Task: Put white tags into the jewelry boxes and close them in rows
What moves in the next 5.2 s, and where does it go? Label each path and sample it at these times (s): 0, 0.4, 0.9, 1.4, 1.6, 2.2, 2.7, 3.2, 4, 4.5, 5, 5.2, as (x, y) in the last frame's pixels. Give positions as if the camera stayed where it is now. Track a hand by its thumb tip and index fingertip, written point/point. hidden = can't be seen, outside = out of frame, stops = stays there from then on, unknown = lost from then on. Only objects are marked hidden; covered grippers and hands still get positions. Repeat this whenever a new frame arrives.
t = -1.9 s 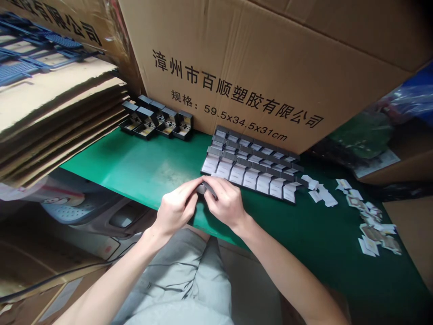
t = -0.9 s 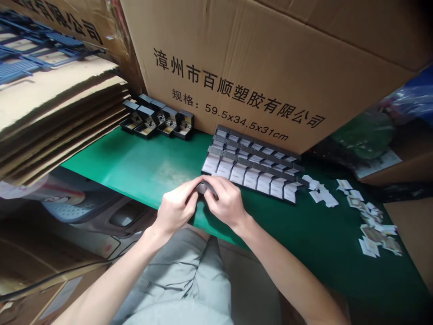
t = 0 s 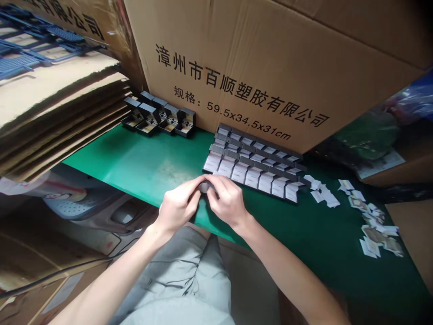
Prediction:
dark grey hinged jewelry box: (204, 187) (203, 186) (204, 187) (204, 184) (191, 175) (183, 168) (185, 167) (188, 170) (194, 184) (196, 186) (201, 191) (201, 193)
white square lid insert: hidden hidden hidden hidden (219, 174) (217, 178) (212, 180) (214, 177) (200, 182) (200, 182) (202, 188) (202, 190)
left hand: (197, 190)/(206, 177) (195, 186)/(202, 175) (200, 191)/(207, 177) (197, 188)/(204, 174) (189, 178)/(187, 163) (168, 167)/(174, 154) (177, 169)/(178, 153) (192, 181)/(180, 155) (206, 201)/(198, 166) (208, 202)/(199, 168) (209, 211)/(203, 173) (209, 215)/(205, 174)
right hand: (214, 186)/(202, 178) (211, 188)/(199, 173) (214, 187)/(201, 171) (212, 185)/(203, 168) (215, 181)/(215, 164) (219, 179)/(222, 170) (217, 180)/(216, 171) (217, 180)/(221, 174) (214, 188)/(208, 189) (212, 189)/(204, 190) (215, 185)/(209, 184) (213, 183)/(212, 174)

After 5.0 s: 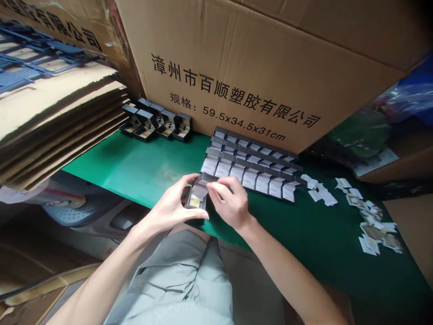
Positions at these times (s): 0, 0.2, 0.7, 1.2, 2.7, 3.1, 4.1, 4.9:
dark grey hinged jewelry box: (198, 194) (198, 196) (199, 198) (189, 183) (187, 179) (193, 177) (200, 180) (196, 178)
white square lid insert: (200, 190) (200, 192) (202, 194) (190, 181) (187, 176) (193, 176) hidden (196, 177)
white tabbed paper tag: (309, 181) (309, 181) (309, 181) (309, 181) (217, 190) (205, 188) (202, 189) (196, 187)
left hand: (207, 214)/(200, 176) (207, 217)/(202, 177) (207, 221)/(206, 178) (195, 198)/(189, 168) (197, 197)/(184, 164) (199, 196)/(189, 158) (201, 199)/(198, 165) (200, 197)/(189, 159)
right hand: (212, 187)/(206, 186) (210, 186)/(209, 177) (208, 185)/(207, 179) (232, 176)/(231, 166) (220, 198)/(211, 186) (205, 194)/(201, 186) stops

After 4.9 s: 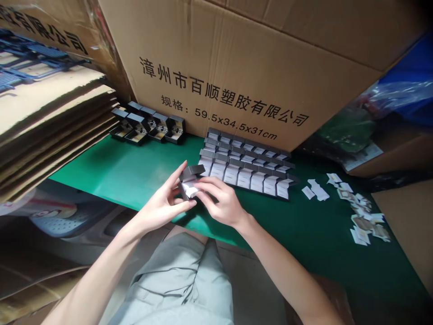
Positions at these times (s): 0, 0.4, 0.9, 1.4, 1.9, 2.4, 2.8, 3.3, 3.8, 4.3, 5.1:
left hand: (195, 199)/(183, 162) (186, 191)/(182, 163) (188, 191)/(186, 169) (190, 201)/(190, 170) (189, 199)/(182, 164) (193, 200)/(187, 167) (194, 200)/(188, 168) (195, 200)/(189, 169) (194, 200)/(187, 169) (192, 200)/(185, 167) (191, 202)/(182, 163)
right hand: (200, 193)/(192, 189) (199, 194)/(192, 189) (197, 198)/(194, 195) (193, 200)/(193, 201) (202, 188)/(200, 186) (197, 190)/(195, 186) (196, 187)/(197, 184) (195, 189)/(197, 185) (194, 188)/(195, 185) (193, 195)/(193, 185) (197, 200)/(192, 197)

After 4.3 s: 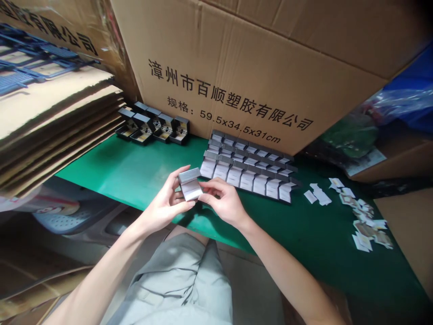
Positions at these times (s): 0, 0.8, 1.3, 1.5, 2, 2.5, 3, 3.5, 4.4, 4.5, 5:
white tabbed paper tag: (192, 191) (191, 194) (191, 195) (190, 193) (188, 196) (187, 194) (193, 190) (194, 193) (193, 196) (193, 198) (193, 202)
left hand: (196, 201)/(189, 168) (194, 203)/(186, 163) (195, 202)/(187, 164) (195, 200)/(186, 164) (192, 201)/(184, 164) (192, 200)/(182, 162) (192, 196)/(182, 160) (193, 199)/(186, 163) (190, 191)/(190, 167) (190, 192)/(190, 167) (190, 194)/(193, 170)
right hand: (197, 195)/(196, 186) (201, 201)/(196, 198) (200, 201)/(196, 198) (200, 201)/(195, 197) (198, 204)/(192, 202) (200, 202)/(190, 198) (206, 187)/(203, 185) (196, 197)/(195, 182) (197, 191)/(193, 184) (197, 191)/(193, 186) (195, 192)/(198, 192)

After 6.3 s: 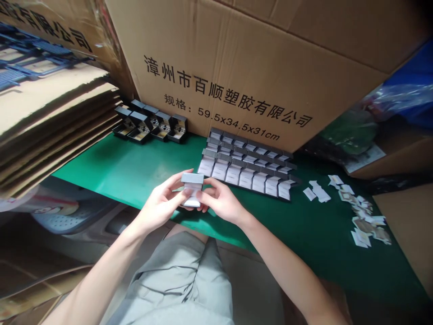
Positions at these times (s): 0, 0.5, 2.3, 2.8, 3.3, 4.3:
dark grey hinged jewelry box: (192, 190) (201, 177) stops
white tabbed paper tag: (191, 200) (198, 185) stops
left hand: (193, 190)/(192, 171) (194, 191)/(190, 171) (191, 210)/(199, 200) unknown
right hand: (195, 194)/(196, 188) (201, 182)/(205, 179) (220, 177)/(233, 195) (217, 180)/(231, 197) (217, 181)/(231, 198) (215, 179)/(228, 197)

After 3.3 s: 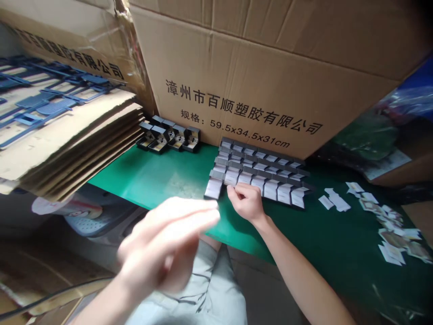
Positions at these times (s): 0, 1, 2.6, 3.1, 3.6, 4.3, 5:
dark grey hinged jewelry box: (158, 140) (155, 140) (223, 256) (252, 223) (244, 206) (241, 203) (241, 204)
white tabbed paper tag: (337, 200) (337, 200) (337, 200) (337, 200) (337, 200) (338, 194) (331, 192)
left hand: (199, 212)/(203, 197) (160, 169)/(159, 158) unknown
right hand: (230, 187)/(245, 204) (228, 185)/(241, 203) (230, 257)/(232, 232) (263, 221)/(262, 205) (336, 193)/(337, 187) (337, 195)/(348, 190) (333, 200)/(333, 189)

